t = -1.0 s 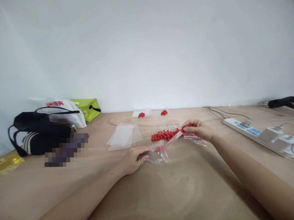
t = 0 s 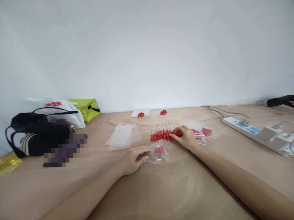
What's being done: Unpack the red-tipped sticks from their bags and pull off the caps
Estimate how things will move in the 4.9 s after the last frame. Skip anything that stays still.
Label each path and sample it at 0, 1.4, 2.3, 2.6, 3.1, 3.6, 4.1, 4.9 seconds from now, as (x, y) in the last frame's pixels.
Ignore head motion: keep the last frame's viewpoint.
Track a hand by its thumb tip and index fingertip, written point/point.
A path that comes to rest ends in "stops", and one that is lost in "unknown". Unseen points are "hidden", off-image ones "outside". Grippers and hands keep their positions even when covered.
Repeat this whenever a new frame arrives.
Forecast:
clear zip bag: (157, 155) (156, 155) (156, 157) (157, 158) (152, 159) (122, 133) (122, 134) (119, 136)
bunch of red-tipped sticks: (157, 150) (165, 147) (153, 134) stops
single red-tipped stick: hidden hidden hidden (137, 130) (137, 130) (137, 130) (137, 130) (148, 134)
left hand: (148, 157)/(153, 151) (147, 162)/(153, 152) (149, 173)/(156, 157) (148, 168)/(155, 155) (148, 154)/(146, 147) (116, 133)/(111, 126) (135, 131)/(131, 131) (149, 135)/(148, 133)
right hand: (172, 135)/(174, 131) (169, 145)/(167, 143) (149, 138)/(148, 137) (148, 138)/(150, 138) (174, 141)/(172, 142) (174, 142)/(172, 143) (176, 139)/(174, 140) (194, 129)/(198, 131)

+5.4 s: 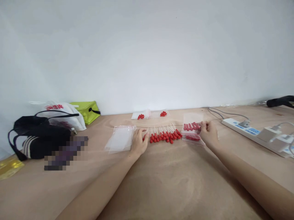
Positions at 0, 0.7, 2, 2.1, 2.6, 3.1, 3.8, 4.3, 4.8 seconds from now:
clear zip bag: (192, 124) (157, 170) (160, 160) (160, 162) (161, 164) (161, 163) (160, 166) (159, 166) (158, 159)
left hand: (147, 133)/(147, 132) (155, 167)/(157, 160) (152, 158)/(149, 152) (153, 158)/(149, 153) (153, 159)/(150, 154) (151, 155)/(150, 154) (152, 155)/(147, 157) (153, 154)/(147, 158) (147, 154)/(147, 154)
right hand: (202, 122)/(200, 126) (167, 154)/(168, 149) (160, 151)/(159, 149) (157, 153)/(155, 150) (150, 151)/(147, 153) (150, 151)/(147, 152) (148, 155)/(148, 157) (147, 157)/(147, 159) (160, 159)/(156, 146)

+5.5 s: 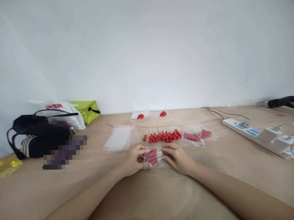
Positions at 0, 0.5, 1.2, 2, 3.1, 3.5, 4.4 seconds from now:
bunch of red-tipped sticks: (155, 155) (154, 156) (145, 153) (115, 133) (144, 136) stops
pair of red-tipped sticks: hidden hidden hidden (146, 156) (146, 156) (146, 156) (139, 157)
left hand: (153, 167)/(156, 153) (148, 160)/(153, 158) (142, 157)/(144, 151) (114, 135)/(112, 133) (145, 135)/(143, 135) (138, 155)/(137, 152) (136, 158)/(138, 157)

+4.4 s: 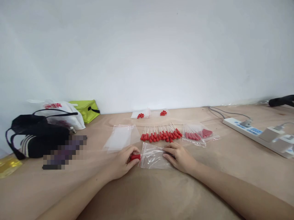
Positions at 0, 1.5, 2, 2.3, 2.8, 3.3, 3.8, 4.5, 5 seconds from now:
clear zip bag: (156, 156) (156, 156) (155, 160) (152, 163) (113, 152) (119, 140) (117, 143) stops
clear zip bag: (193, 135) (193, 135) (193, 135) (193, 135) (193, 135) (194, 134) (196, 127) (154, 177) (156, 174)
pair of red-tipped sticks: (139, 157) (138, 134) stops
left hand: (137, 159)/(138, 157) (141, 134)/(141, 135) (151, 160)/(157, 151) (149, 157)/(153, 149) (114, 141)/(116, 145) (122, 131)/(127, 129) (154, 166)/(157, 166) (159, 160)/(162, 156) (150, 159)/(145, 151)
right hand: (165, 155)/(162, 153) (165, 155)/(162, 152) (163, 172)/(156, 152) (164, 175)/(154, 156) (176, 135)/(173, 134) (187, 132)/(198, 126) (193, 121)/(198, 115) (161, 155)/(161, 146) (161, 157)/(160, 151)

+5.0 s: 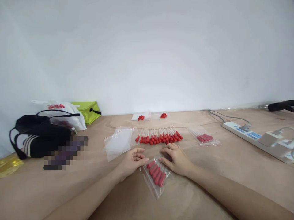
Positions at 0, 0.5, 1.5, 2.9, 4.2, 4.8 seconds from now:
clear zip bag: (157, 175) (158, 163) (162, 163) (160, 165) (158, 159) (159, 158)
left hand: (150, 161)/(146, 153) (151, 160)/(146, 150) (155, 158)/(149, 146) (154, 152)/(148, 156) (150, 152)/(149, 157) (152, 159)/(154, 155)
right hand: (161, 159)/(160, 153) (165, 150)/(167, 150) (152, 151)/(150, 154) (153, 153)/(150, 155) (165, 158)/(164, 155) (166, 157)/(165, 155)

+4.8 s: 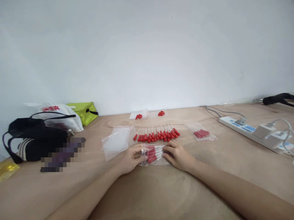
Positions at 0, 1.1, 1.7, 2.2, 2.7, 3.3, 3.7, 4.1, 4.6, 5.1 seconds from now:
bunch of red-tipped sticks: (154, 157) (150, 153) (145, 149) (138, 154) (128, 131) (137, 138) stops
pair of red-tipped sticks: (154, 150) (154, 150) (154, 150) (154, 150) (154, 150) (154, 150) (154, 150) (150, 152) (139, 154) (133, 133)
left hand: (149, 157)/(152, 153) (148, 155)/(147, 153) (144, 152)/(142, 149) (139, 158)/(136, 158) (132, 133)/(127, 138) (139, 128)/(138, 133) (139, 151)/(140, 152) (150, 156)/(151, 152) (139, 157)/(140, 153) (132, 136)/(135, 134)

